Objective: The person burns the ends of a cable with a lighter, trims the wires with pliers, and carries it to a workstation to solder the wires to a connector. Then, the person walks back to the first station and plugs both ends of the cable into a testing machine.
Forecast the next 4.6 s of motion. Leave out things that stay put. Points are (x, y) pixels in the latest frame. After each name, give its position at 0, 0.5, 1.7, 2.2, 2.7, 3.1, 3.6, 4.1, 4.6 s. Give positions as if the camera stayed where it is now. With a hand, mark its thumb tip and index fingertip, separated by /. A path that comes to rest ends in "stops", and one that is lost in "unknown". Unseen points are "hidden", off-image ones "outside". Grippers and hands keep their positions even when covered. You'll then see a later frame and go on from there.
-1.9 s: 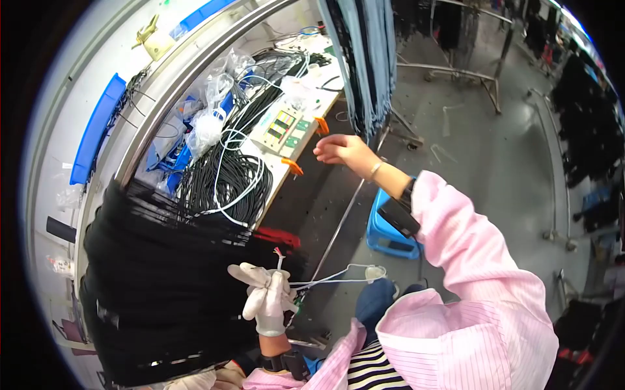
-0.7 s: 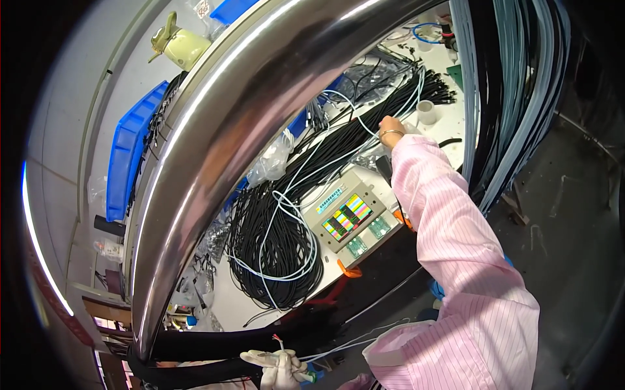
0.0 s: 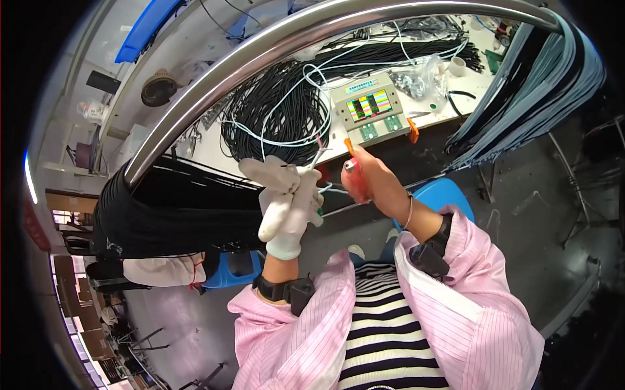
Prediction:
light blue cable: (332, 189) (320, 227) (318, 222) (328, 226) (353, 196) (350, 205) (351, 207) (362, 206) (368, 225)
red lighter: (354, 181) (325, 194) (307, 185) (333, 179) (393, 118) (403, 92) (401, 100) stops
black and blue cutting pliers: (456, 99) (456, 99) (456, 99) (456, 99) (456, 99) (456, 99) (450, 102) (459, 121) (410, 196)
white work glove with green cuff: (273, 185) (262, 211) (254, 211) (259, 205) (276, 202) (283, 209) (291, 202) (294, 194) (303, 202)
left hand: (312, 176)/(314, 182) (299, 193)/(301, 204) (292, 195)/(294, 197) (293, 192)/(302, 198) (313, 184)/(312, 183) (311, 195)/(309, 193) (317, 194)/(318, 192) (328, 191)/(332, 195) (341, 207)/(342, 212)
right hand: (352, 155)/(351, 186) (331, 158)/(335, 196) (312, 148)/(326, 194) (336, 142)/(335, 185) (386, 121)/(379, 128) (410, 96)/(409, 90) (458, 102)/(463, 96) (455, 130)/(455, 130) (430, 215)/(398, 182)

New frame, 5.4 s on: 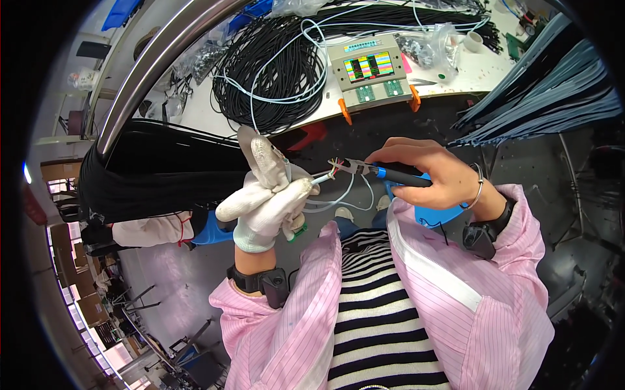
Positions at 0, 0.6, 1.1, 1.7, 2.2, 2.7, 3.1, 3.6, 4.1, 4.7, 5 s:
light blue cable: (335, 202) (326, 201) (324, 182) (311, 179) (313, 185) (327, 170) (333, 176) (352, 194) (442, 267) (513, 387) (550, 369)
black and blue cutting pliers: (381, 173) (382, 181) (376, 164) (309, 165) (300, 170) (404, 101) (468, 62) (463, 79) hidden hidden hidden
white work glove with green cuff: (266, 175) (274, 178) (247, 178) (241, 188) (242, 187) (235, 184) (260, 178) (281, 167) (415, 297) outside outside
left hand: (305, 181)/(308, 188) (311, 187)/(310, 190) (295, 164)/(299, 165) (288, 168)/(292, 184) (291, 168)/(290, 176) (274, 162)/(279, 161) (293, 169)/(293, 170) (316, 162)/(324, 164) (435, 278)/(439, 278) (526, 383)/(530, 377) (559, 362)/(557, 361)
right hand: (398, 197)/(374, 163) (389, 191)/(378, 173) (376, 182)/(376, 152) (342, 171)/(341, 138) (334, 176)/(335, 150) (378, 129)/(376, 113) (458, 71)/(472, 71) (383, 195)/(380, 192) (412, 314)/(418, 308) outside outside

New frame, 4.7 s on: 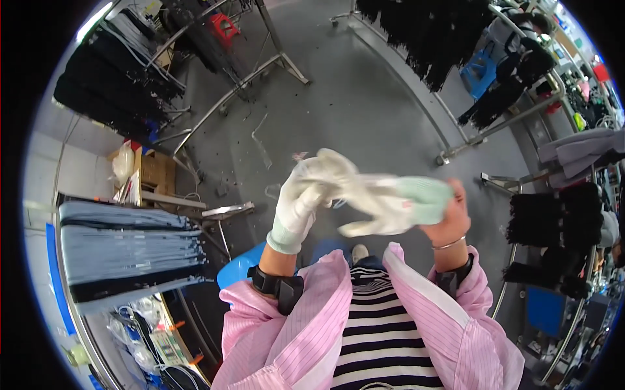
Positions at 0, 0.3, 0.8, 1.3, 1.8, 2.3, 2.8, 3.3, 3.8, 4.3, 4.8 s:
light blue cable: (337, 203) (349, 68) (347, 0) outside outside outside outside outside outside outside outside
white work glove with green cuff: (395, 203) (401, 58) outside outside outside outside outside outside outside outside hidden
left hand: (315, 179)/(318, 162) (329, 60)/(335, 61) outside outside outside outside outside outside outside outside outside
right hand: (437, 196)/(433, 187) (419, 61)/(417, 52) outside outside outside outside outside outside outside outside outside

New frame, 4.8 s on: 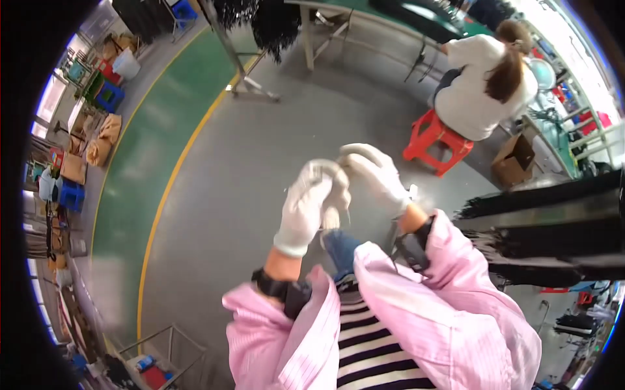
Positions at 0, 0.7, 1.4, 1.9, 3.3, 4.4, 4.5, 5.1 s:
light blue cable: (346, 208) (356, 18) (410, 5) (418, 7) (416, 16) (410, 24) stops
left hand: (327, 182)/(337, 180) (360, 4)/(363, 9) outside outside (403, 7)/(401, 10) (397, 28)/(391, 29) stops
right hand: (350, 164)/(340, 157) (368, 14)/(365, 19) (451, 22)/(446, 21) (464, 36)/(460, 35) (430, 38)/(425, 39) (424, 40)/(419, 42) stops

